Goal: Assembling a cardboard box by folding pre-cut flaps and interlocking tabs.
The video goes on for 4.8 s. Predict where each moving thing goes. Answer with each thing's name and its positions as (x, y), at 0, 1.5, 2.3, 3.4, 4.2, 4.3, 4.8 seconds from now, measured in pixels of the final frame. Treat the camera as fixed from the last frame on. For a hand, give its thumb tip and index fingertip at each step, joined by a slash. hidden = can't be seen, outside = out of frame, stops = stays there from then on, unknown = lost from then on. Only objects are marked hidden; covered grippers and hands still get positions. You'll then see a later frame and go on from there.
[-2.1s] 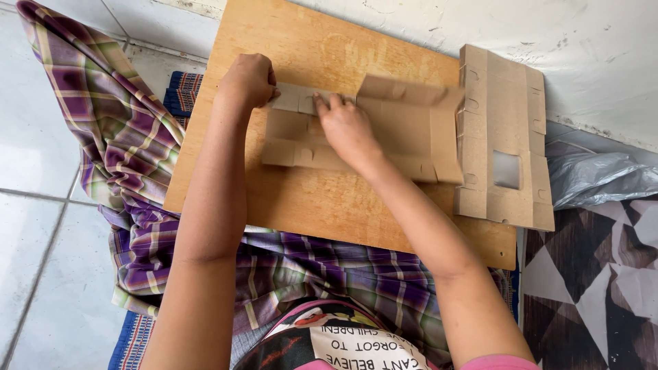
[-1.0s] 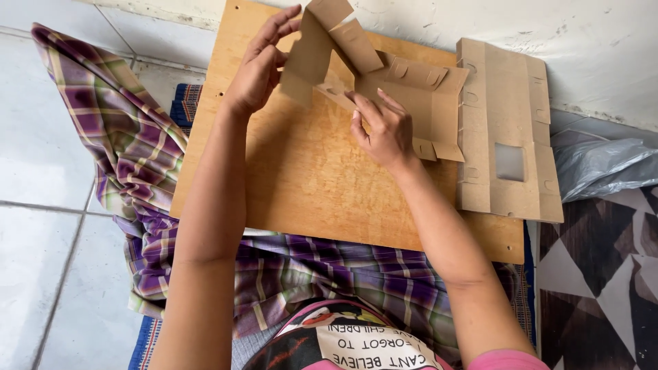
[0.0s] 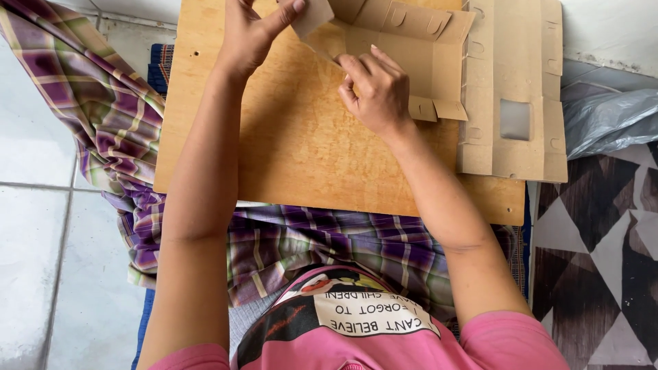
brown die-cut cardboard box: (374, 39) (369, 22) (371, 23) (369, 16) (382, 23) (384, 27) (397, 14)
right hand: (350, 72)/(340, 62) (343, 67)/(343, 69) (348, 66)/(374, 68) (342, 76)/(343, 68) (335, 75)/(334, 75) (337, 74)/(336, 75) (356, 57)/(353, 60)

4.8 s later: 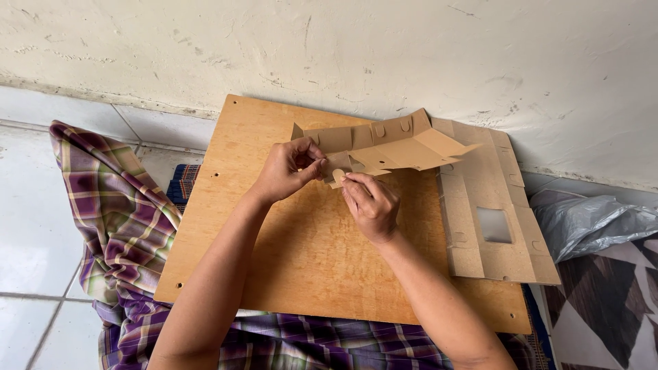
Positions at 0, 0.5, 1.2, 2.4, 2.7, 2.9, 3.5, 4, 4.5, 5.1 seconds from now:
left hand: (325, 165)/(324, 163) (327, 175)/(324, 172) (323, 178)/(323, 174) (322, 180)/(324, 180) (322, 176)/(322, 177) (323, 179)/(322, 180) (325, 186)/(329, 177) (327, 202)/(329, 186) (321, 204)/(324, 181) (318, 202)/(317, 185)
right hand: (344, 181)/(342, 183) (337, 183)/(336, 188) (338, 185)/(333, 191) (342, 188)/(334, 192) (341, 187)/(336, 194) (338, 187)/(335, 193) (337, 186)/(336, 191) (331, 191)/(335, 194) (336, 192)/(337, 188) (327, 196)/(333, 185)

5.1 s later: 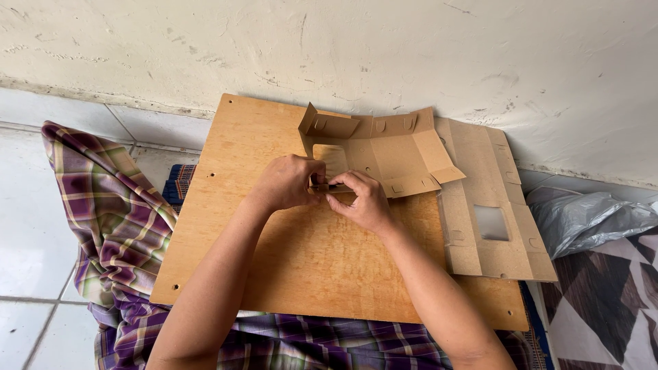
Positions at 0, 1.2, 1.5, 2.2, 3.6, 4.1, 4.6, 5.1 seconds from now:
brown die-cut cardboard box: (368, 156) (371, 156) (377, 155) (378, 155) (380, 161) (363, 148) (350, 144) (338, 145)
left hand: (316, 202)/(315, 184) (318, 187)/(318, 176) (324, 185)/(321, 177) (326, 183)/(326, 178) (320, 177)/(319, 173) (297, 158)/(298, 152) (311, 160)/(325, 141) (336, 163)/(329, 167)
right hand: (325, 195)/(331, 184) (331, 185)/(337, 181) (334, 184)/(340, 179) (336, 182)/(341, 180) (336, 182)/(337, 181) (355, 180)/(359, 160) (353, 170)/(356, 169) (345, 173)/(354, 165)

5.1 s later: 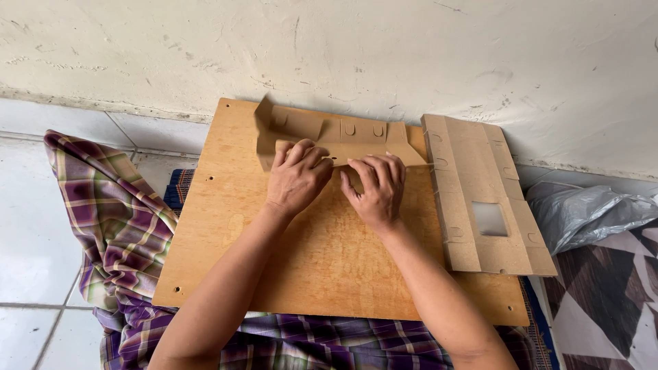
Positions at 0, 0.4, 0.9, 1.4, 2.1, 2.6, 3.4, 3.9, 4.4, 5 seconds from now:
brown die-cut cardboard box: (334, 145) (330, 141) (334, 146) (335, 141) (336, 138) (323, 136) (320, 138) (321, 138) stops
left hand: (333, 163)/(326, 167) (324, 163)/(319, 165) (332, 181)/(328, 180) (325, 166)/(316, 168) (324, 167)/(317, 161) (328, 166)/(322, 164) (325, 170)/(320, 166) (322, 172)/(318, 168) (324, 174)/(319, 169) (324, 182)/(322, 173)
right hand: (343, 172)/(351, 164) (368, 162)/(368, 178) (364, 167)/(361, 180) (367, 165)/(366, 176) (360, 169)/(366, 181) (341, 174)/(350, 184) (333, 177)/(343, 185) (331, 183)/(337, 188) (326, 185)/(336, 191) (334, 189)/(335, 191)

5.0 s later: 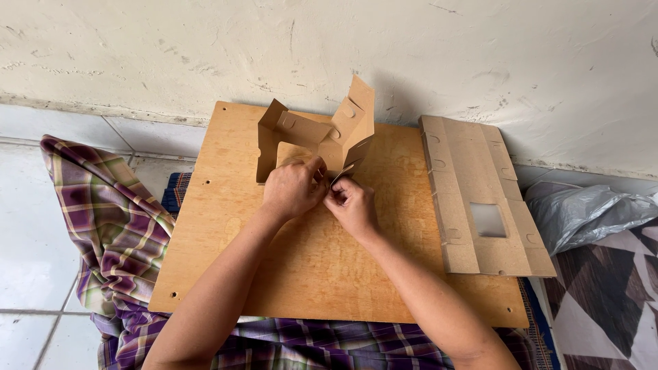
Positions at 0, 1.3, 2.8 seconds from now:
right hand: (331, 191)/(332, 193) (334, 189)/(334, 190) (327, 178)/(362, 151)

